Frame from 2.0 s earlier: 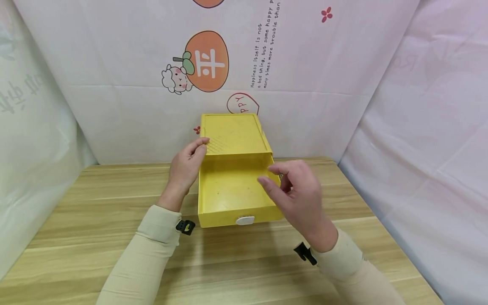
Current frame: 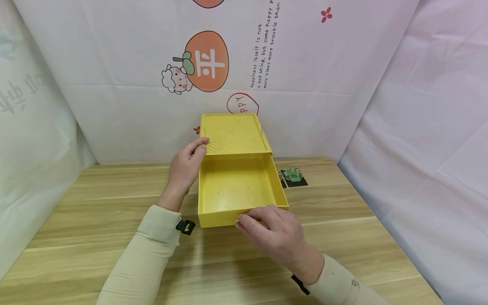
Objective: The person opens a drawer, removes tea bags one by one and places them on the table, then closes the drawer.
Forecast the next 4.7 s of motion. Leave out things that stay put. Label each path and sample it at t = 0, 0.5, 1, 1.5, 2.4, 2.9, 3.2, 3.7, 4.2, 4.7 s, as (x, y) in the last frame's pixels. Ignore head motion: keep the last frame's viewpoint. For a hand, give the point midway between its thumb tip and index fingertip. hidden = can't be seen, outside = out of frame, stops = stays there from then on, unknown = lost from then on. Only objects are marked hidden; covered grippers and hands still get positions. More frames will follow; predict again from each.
yellow plastic drawer with white handle: (240, 193) (240, 194) (241, 192) (240, 189) (239, 186) (238, 183) (238, 181) (238, 179) (238, 176) (237, 173)
right hand: (243, 223) (244, 222) (244, 221) (244, 216) (243, 210) (241, 204) (241, 202) (242, 198) (241, 192) (240, 187)

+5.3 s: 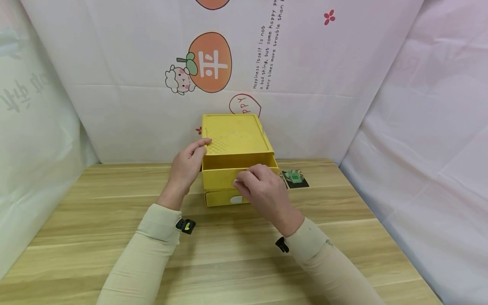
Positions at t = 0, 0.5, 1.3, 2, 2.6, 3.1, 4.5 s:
yellow plastic drawer with white handle: (225, 191) (225, 191) (225, 191) (225, 191) (225, 191) (225, 191) (234, 182)
right hand: (242, 182) (241, 177) (239, 170) (238, 167) (239, 166) (239, 166) (238, 182)

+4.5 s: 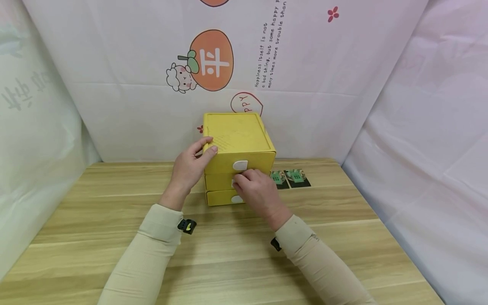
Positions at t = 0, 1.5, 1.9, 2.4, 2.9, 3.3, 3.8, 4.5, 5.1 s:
yellow plastic drawer with white handle: (235, 182) (237, 187) (237, 188) (238, 190) (238, 191) (238, 193) (239, 195) (239, 197) (240, 200)
right hand: (239, 181) (241, 187) (241, 190) (242, 192) (242, 196) (243, 200) (243, 203) (244, 209) (245, 215)

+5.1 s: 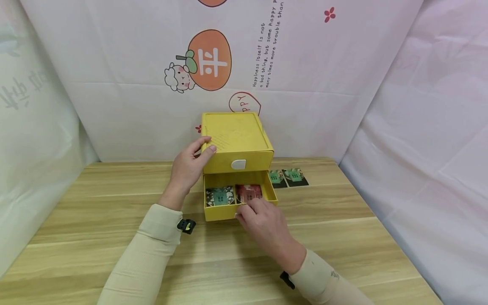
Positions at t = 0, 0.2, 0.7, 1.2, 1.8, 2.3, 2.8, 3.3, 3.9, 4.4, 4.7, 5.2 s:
right hand: (244, 214) (244, 215) (245, 219) (245, 222) (245, 226) (245, 229) (245, 232) (246, 234) (246, 234) (245, 234) (246, 231) (252, 211)

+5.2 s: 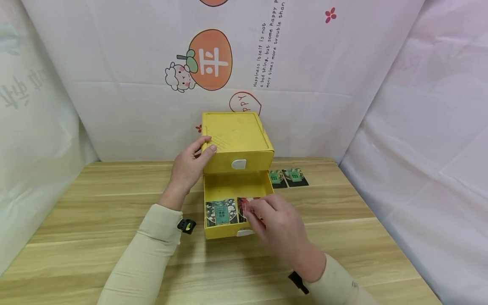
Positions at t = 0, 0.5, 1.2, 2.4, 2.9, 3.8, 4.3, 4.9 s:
right hand: (252, 211) (253, 197) (253, 199) (257, 213) (259, 213) (259, 212) (261, 208) (260, 204)

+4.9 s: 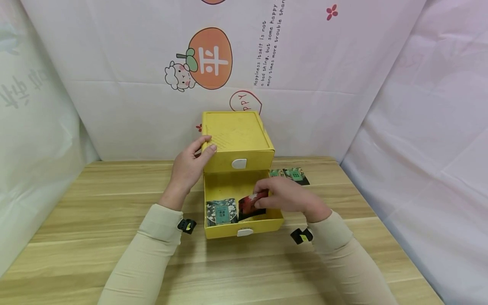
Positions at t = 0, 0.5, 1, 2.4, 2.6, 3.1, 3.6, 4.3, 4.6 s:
red tea bag packet: (252, 205) (256, 189) (273, 174) (292, 175) (290, 180) (286, 188) (284, 192) (284, 196) (283, 198)
right hand: (261, 204) (266, 188) (282, 172) (299, 169) (296, 175) (292, 183) (290, 187) (292, 193) (292, 198)

